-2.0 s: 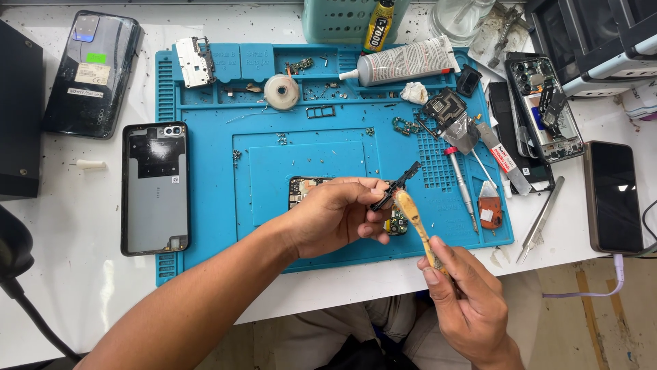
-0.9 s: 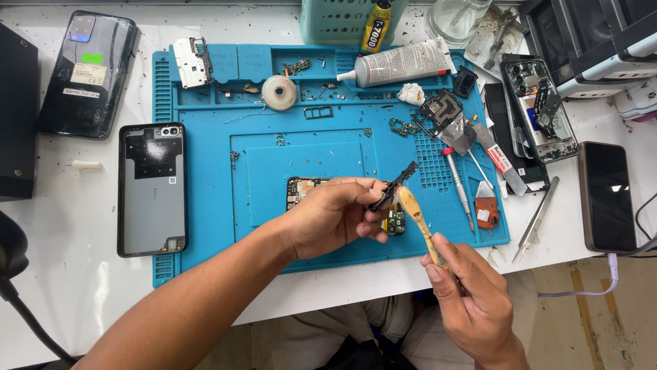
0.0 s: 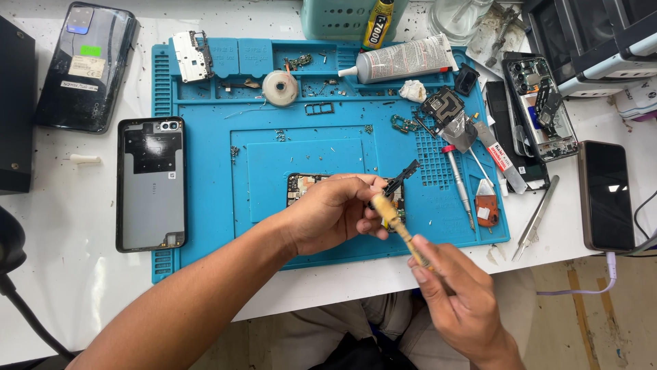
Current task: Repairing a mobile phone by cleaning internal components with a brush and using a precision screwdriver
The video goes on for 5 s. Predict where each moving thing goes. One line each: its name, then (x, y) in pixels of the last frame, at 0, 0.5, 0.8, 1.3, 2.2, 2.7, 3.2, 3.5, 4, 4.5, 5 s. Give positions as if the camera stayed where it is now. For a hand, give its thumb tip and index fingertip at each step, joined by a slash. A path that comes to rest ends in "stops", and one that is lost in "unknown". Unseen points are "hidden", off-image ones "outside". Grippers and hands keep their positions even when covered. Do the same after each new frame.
yellow toothbrush: (411, 245) (425, 240) (413, 248) (414, 246) (428, 243) (425, 239) (420, 240) (427, 242) (421, 247) (417, 244) (480, 235)
right hand: (420, 272)/(424, 236) (428, 269)/(432, 235) (419, 277)/(421, 243) (420, 272)/(425, 239) (430, 272)/(439, 239) (423, 268)/(432, 235) (422, 268)/(431, 236) (426, 270)/(438, 240) (420, 275)/(430, 243) (420, 269)/(430, 240) (467, 263)/(491, 230)

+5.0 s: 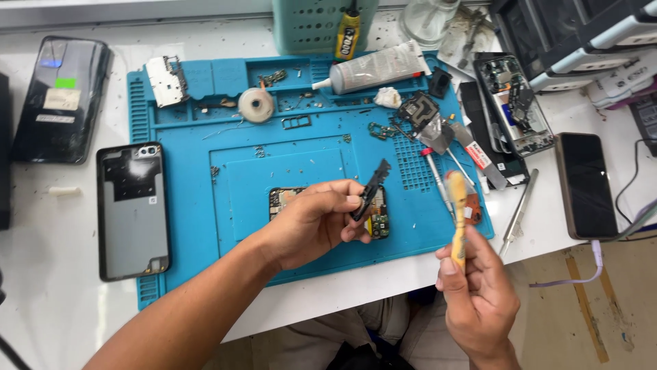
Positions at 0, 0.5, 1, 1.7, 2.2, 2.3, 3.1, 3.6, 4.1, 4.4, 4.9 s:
yellow toothbrush: (459, 234) (496, 179) (471, 162) (475, 166) (477, 171) stops
small black phone speaker module: (371, 190) (375, 186) (377, 189) (378, 188) (385, 192) (385, 196) (397, 210) (408, 199) (392, 205) (381, 208) (384, 208)
left hand: (359, 203)/(355, 211) (372, 214)/(374, 214) (374, 210)/(373, 214) (371, 208)/(378, 212) (372, 206)/(391, 206) (371, 210)/(388, 205) (368, 197)/(389, 202) (350, 192)/(376, 169) (370, 215)/(367, 163) (379, 239)/(374, 171) (382, 239)/(365, 165)
right hand: (449, 264)/(470, 228) (503, 217)/(524, 186) (479, 178)/(486, 160) (481, 188)/(494, 166) (451, 221)/(456, 195) (431, 231)/(432, 202) (418, 221)/(417, 209) (416, 223)/(416, 215) (398, 233)/(396, 217) (395, 233)/(388, 217) (399, 229)/(392, 211)

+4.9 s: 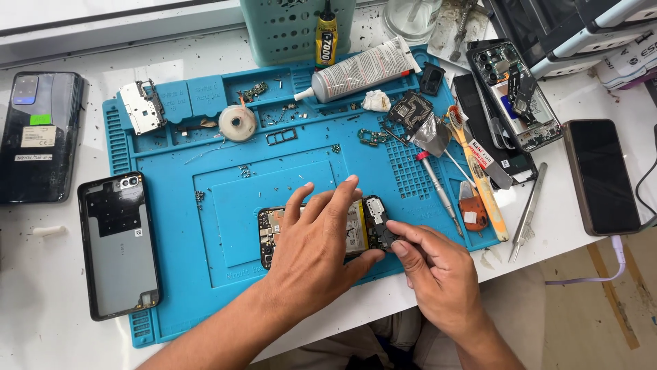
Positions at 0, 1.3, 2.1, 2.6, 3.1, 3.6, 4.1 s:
left hand: (380, 255)/(353, 180) (375, 257)/(364, 187) (373, 257)/(367, 192) (376, 259)/(373, 196) (376, 257)/(379, 216) stops

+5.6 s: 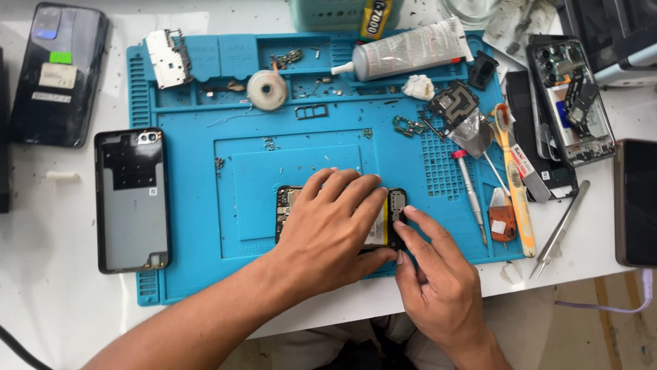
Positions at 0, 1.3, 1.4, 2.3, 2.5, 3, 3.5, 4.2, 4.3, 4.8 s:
small black phone speaker module: (397, 217) (391, 221) (392, 220) (398, 219) (398, 219) (414, 231) (419, 239) (421, 244) (420, 248) (420, 238)
opened phone with exposed battery: (341, 218) (335, 218) (336, 217) (342, 218) (341, 219) (353, 227) (358, 233) stops
left hand: (398, 255)/(383, 191) (378, 248)/(382, 206) (379, 249)/(381, 207) (382, 254)/(371, 195) (381, 254)/(371, 195) (396, 270)/(385, 204) (398, 274)/(391, 211) (401, 277)/(406, 206) (404, 281)/(415, 210) (415, 278)/(417, 216)
right hand: (405, 252)/(397, 225) (401, 256)/(390, 216) (405, 254)/(389, 216) (407, 233)/(415, 193) (407, 228)/(416, 185) (410, 219)/(406, 210) (410, 221)/(407, 217) (420, 220)/(409, 218) (421, 219)/(409, 218) (427, 239)/(407, 206)

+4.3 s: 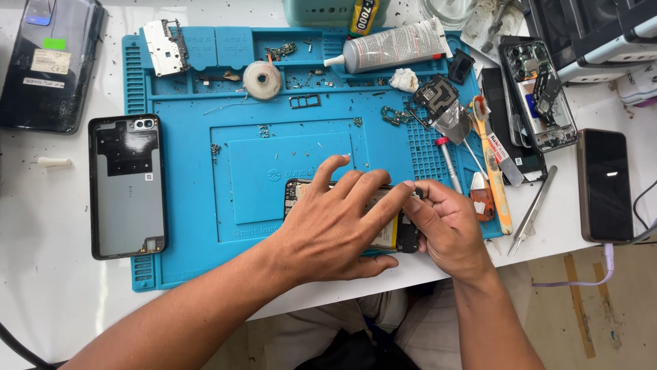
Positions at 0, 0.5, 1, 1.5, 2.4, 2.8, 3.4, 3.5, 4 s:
small black phone speaker module: (410, 223) (410, 213) (406, 211) (405, 211) (406, 199) (408, 196) (424, 182) (424, 182) (432, 194)
opened phone with exposed battery: (353, 215) (353, 212) (349, 212) (348, 212) (347, 206) (351, 205) (372, 203) (372, 204) (377, 208)
left hand: (395, 255)/(404, 185) (406, 250)/(406, 190) (401, 248)/(402, 189) (404, 248)/(400, 190) (404, 235)/(401, 178) (406, 237)/(387, 155) (403, 239)/(386, 164) (402, 240)/(386, 164) (397, 239)/(393, 179)
right hand: (410, 197)/(398, 199) (416, 215)/(396, 187) (401, 230)/(396, 186) (402, 231)/(396, 181) (406, 224)/(404, 238) (410, 221)/(410, 234) (433, 204)/(414, 203) (433, 204)/(414, 203) (441, 216)/(412, 201)

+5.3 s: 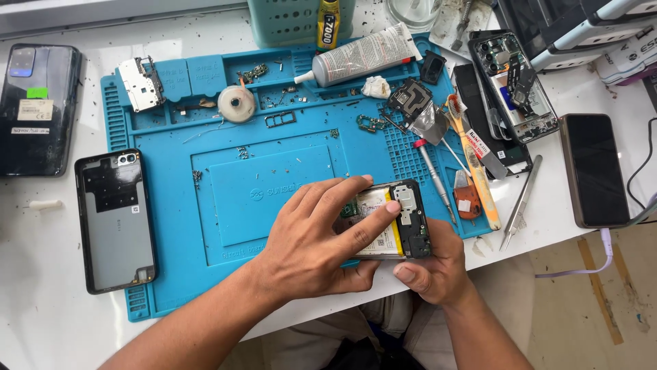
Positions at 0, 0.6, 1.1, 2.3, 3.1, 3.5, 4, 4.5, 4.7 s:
small black phone speaker module: (413, 218) (382, 210) stops
opened phone with exposed battery: (359, 223) (334, 213) stops
silver precision screwdriver with red cap: (437, 183) (437, 183) (437, 183) (434, 176) (430, 189) (451, 193) (433, 174) (330, 174) (296, 166)
left hand: (380, 252)/(395, 207) (352, 241)/(374, 194) (352, 243)/(369, 193) (350, 243)/(367, 196) (351, 250)/(369, 195) (354, 246)/(367, 200) (373, 273)/(367, 261) (365, 281)/(352, 276) (364, 281)/(349, 277)
right hand: (400, 265)/(392, 225) (432, 229)/(458, 194) (431, 226)/(456, 197) (431, 180)/(439, 173) (438, 195)/(440, 139) (457, 179)/(479, 140) (451, 166)/(484, 152) (341, 182)/(362, 186) (301, 179)/(329, 186)

